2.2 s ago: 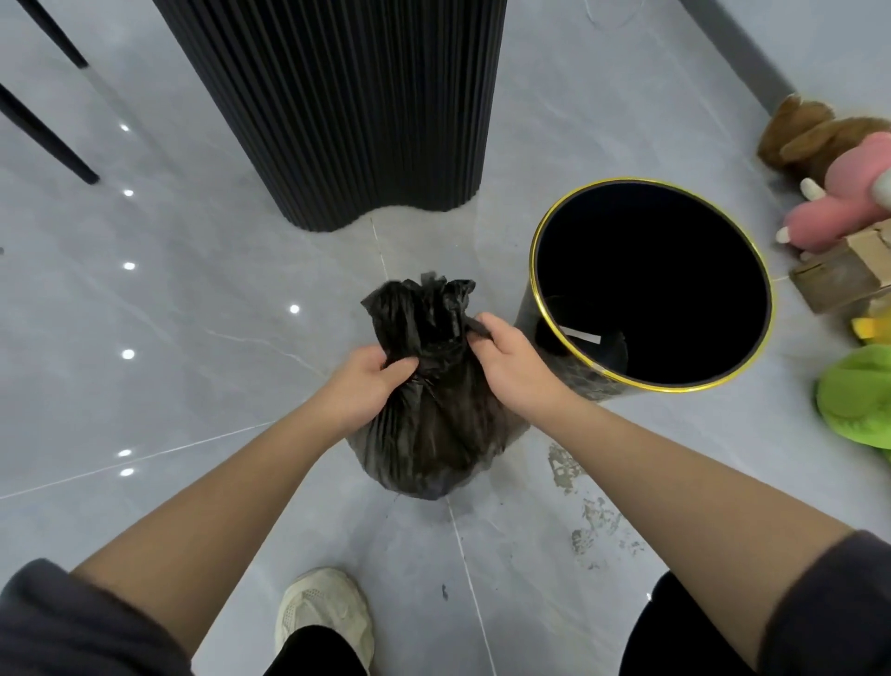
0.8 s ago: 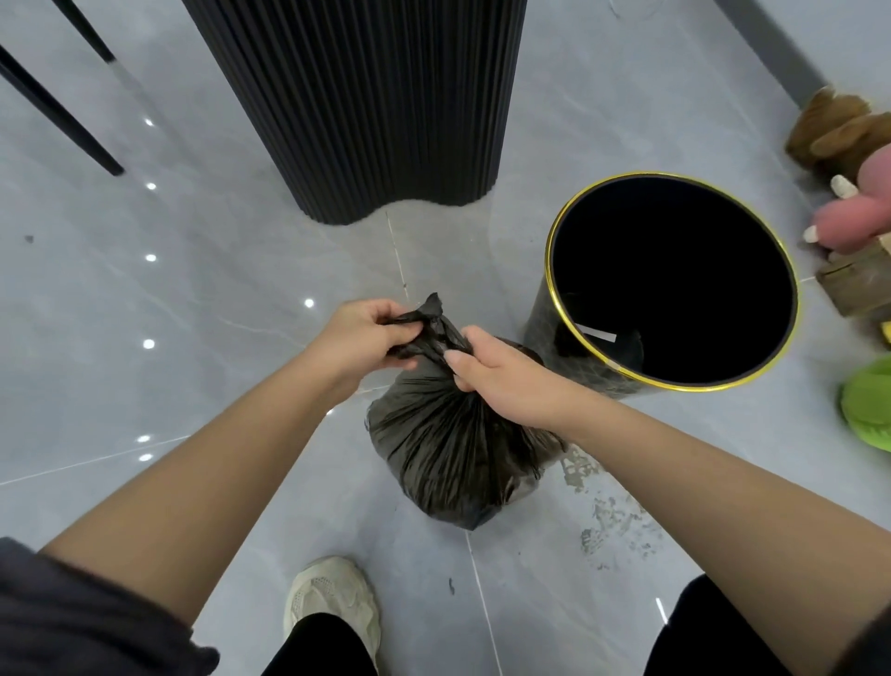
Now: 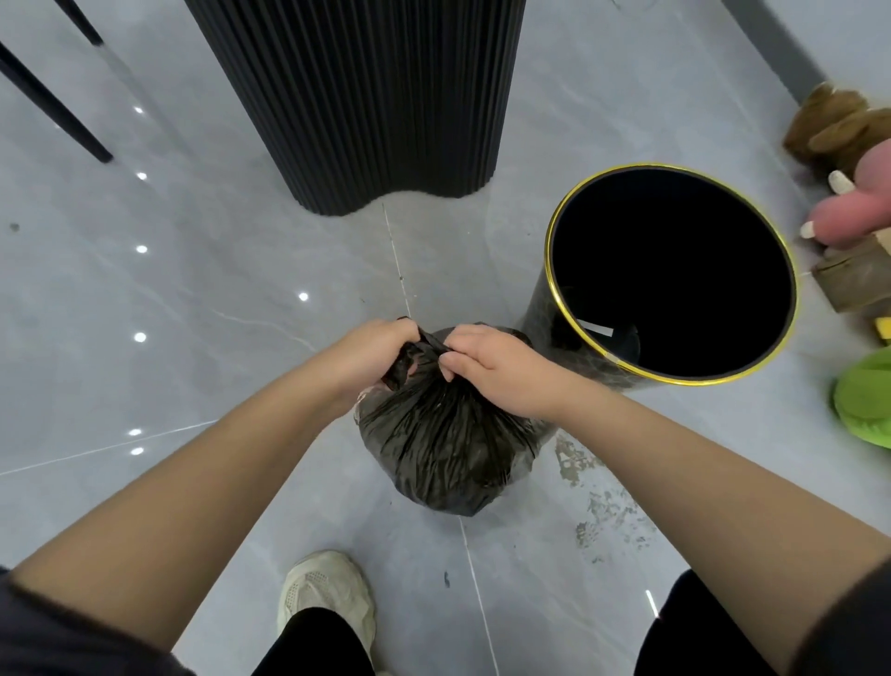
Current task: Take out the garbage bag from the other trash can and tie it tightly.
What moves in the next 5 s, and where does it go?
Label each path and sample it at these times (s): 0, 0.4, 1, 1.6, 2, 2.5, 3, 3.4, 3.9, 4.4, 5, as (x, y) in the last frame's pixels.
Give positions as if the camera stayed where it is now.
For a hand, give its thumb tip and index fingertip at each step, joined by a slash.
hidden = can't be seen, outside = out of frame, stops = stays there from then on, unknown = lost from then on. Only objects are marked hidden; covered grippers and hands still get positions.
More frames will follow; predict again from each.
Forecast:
full black garbage bag: (445, 425) (466, 432) (461, 401) (463, 411) (445, 399) (456, 418) (456, 414) (441, 427) (451, 416) (462, 422) (444, 400)
left hand: (422, 341)/(425, 354) (435, 358)/(451, 326) (444, 330)/(420, 363) (438, 329)/(412, 359) (427, 323)/(400, 350) (420, 331)/(392, 360) (427, 333)/(397, 360) (423, 331)/(395, 358) (429, 334)/(400, 358) (420, 327)/(396, 362) (415, 326)/(397, 360)
right hand: (444, 355)/(449, 380) (455, 354)/(462, 385) (448, 346)/(458, 349) (438, 343)/(472, 342) (444, 344)/(467, 347) (428, 355)/(459, 357) (432, 358)/(461, 357) (426, 359)/(448, 360) (436, 358)/(460, 360) (436, 352)/(449, 352) (442, 345)/(445, 344)

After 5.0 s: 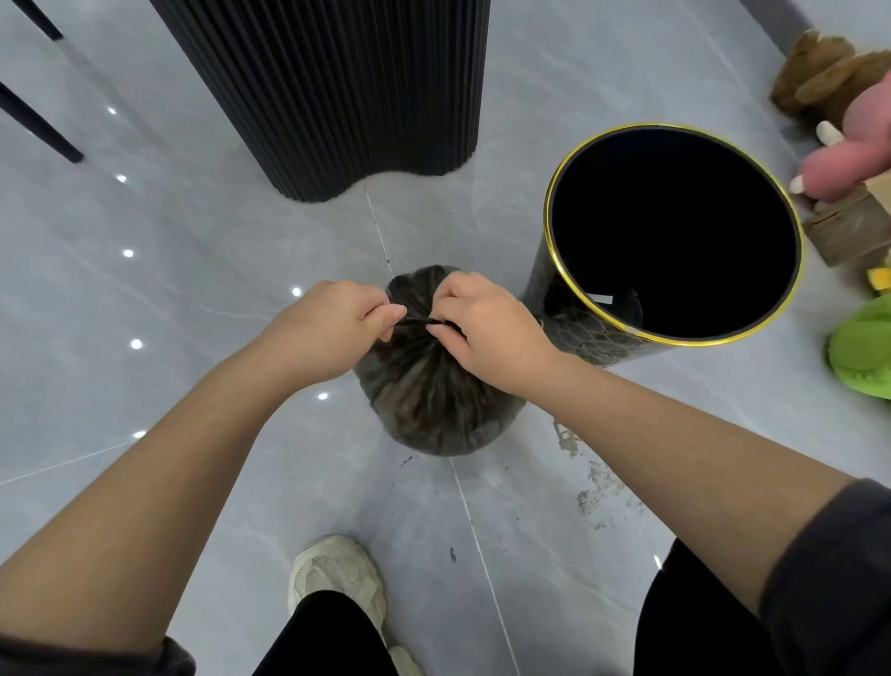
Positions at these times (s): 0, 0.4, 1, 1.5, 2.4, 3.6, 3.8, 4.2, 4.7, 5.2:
full black garbage bag: (436, 376) (438, 384) (431, 375) (431, 364) (446, 384) (452, 389) (445, 402) (454, 408) (457, 374) (466, 382)
left hand: (400, 303)/(384, 339) (404, 315)/(391, 349) (398, 338)/(383, 364) (398, 330)/(382, 355) (395, 329)/(383, 352) (404, 310)/(419, 322) (443, 293)/(449, 303) (453, 328)/(458, 326) (432, 310)/(438, 306) (431, 324)/(429, 318)
right hand: (430, 322)/(433, 321) (436, 309)/(429, 310) (435, 321)/(444, 319) (443, 318)/(448, 321) (434, 326)/(433, 329) (491, 347)/(467, 352) (478, 358)/(458, 362) (463, 366)/(449, 371) (461, 324)/(453, 312) (457, 323)/(447, 317)

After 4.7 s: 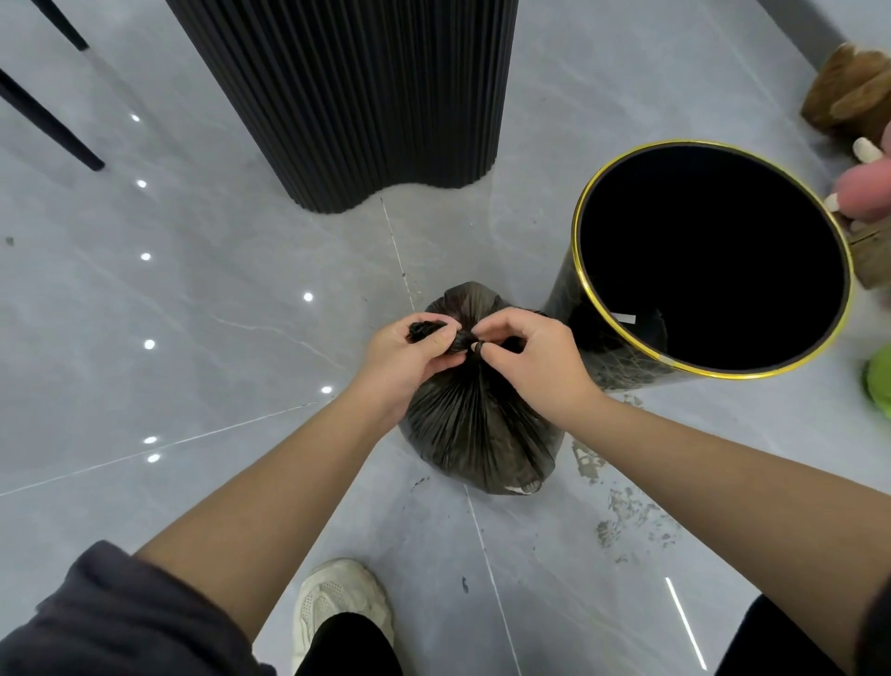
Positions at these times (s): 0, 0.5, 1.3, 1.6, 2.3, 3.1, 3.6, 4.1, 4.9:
full black garbage bag: (476, 400) (484, 408) (474, 408) (472, 401) (475, 400) (449, 392) (451, 397) (450, 397) (444, 389)
left hand: (451, 332)/(457, 328) (449, 345)/(447, 338) (440, 330)/(434, 354) (423, 314)/(427, 329) (457, 332)/(465, 336) (456, 324)/(462, 324) (462, 331)/(470, 331) (452, 331)/(460, 331) (413, 344)/(410, 349)
right hand: (481, 347)/(473, 335) (477, 345)/(466, 339) (461, 347)/(451, 335) (464, 332)/(455, 324) (471, 328)/(467, 328) (473, 322)/(467, 320) (474, 326)/(470, 328) (478, 346)/(485, 350) (481, 356)/(488, 355)

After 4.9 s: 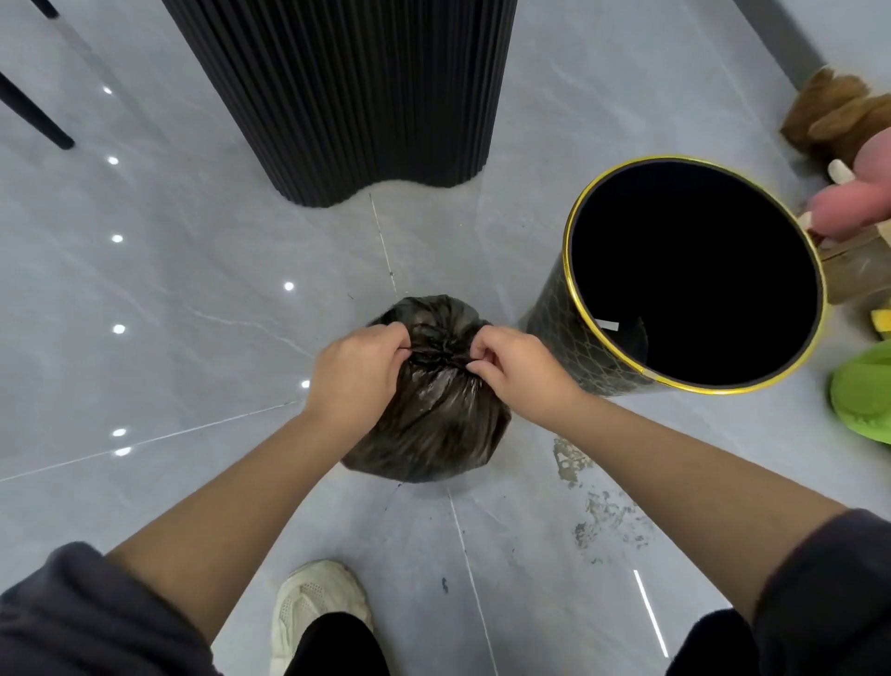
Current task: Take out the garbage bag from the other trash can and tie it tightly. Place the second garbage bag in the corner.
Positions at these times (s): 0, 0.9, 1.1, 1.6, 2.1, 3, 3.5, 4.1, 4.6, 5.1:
full black garbage bag: (432, 394) hidden hidden hidden hidden hidden hidden outside outside outside

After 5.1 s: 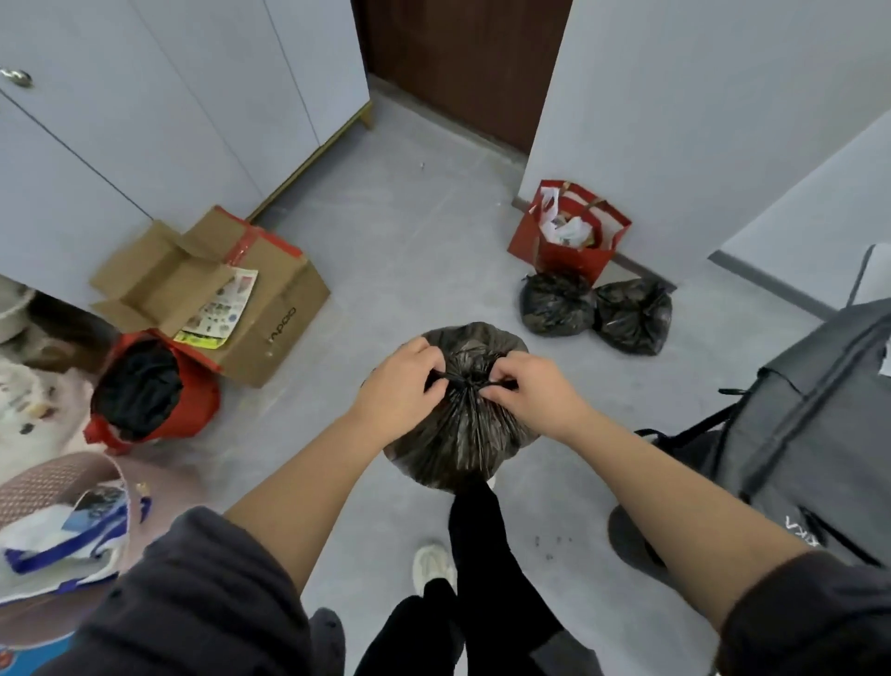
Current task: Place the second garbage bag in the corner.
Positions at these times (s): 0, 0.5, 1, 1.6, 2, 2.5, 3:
full black garbage bag: (459, 407) (517, 245) (579, 195) (654, 231) (664, 259) (645, 275) (642, 278)
left hand: (445, 378)/(439, 373) (508, 234)/(504, 232) (587, 182)/(585, 181) (657, 224)/(658, 223) (682, 249)/(682, 248) (642, 278)/(650, 270) (627, 286)/(641, 260)
right hand: (481, 392)/(496, 392) (537, 246)/(548, 242) (591, 190)/(594, 191) (670, 230)/(669, 232) (690, 261)/(688, 261) (654, 278)/(656, 278) (636, 289)/(654, 276)

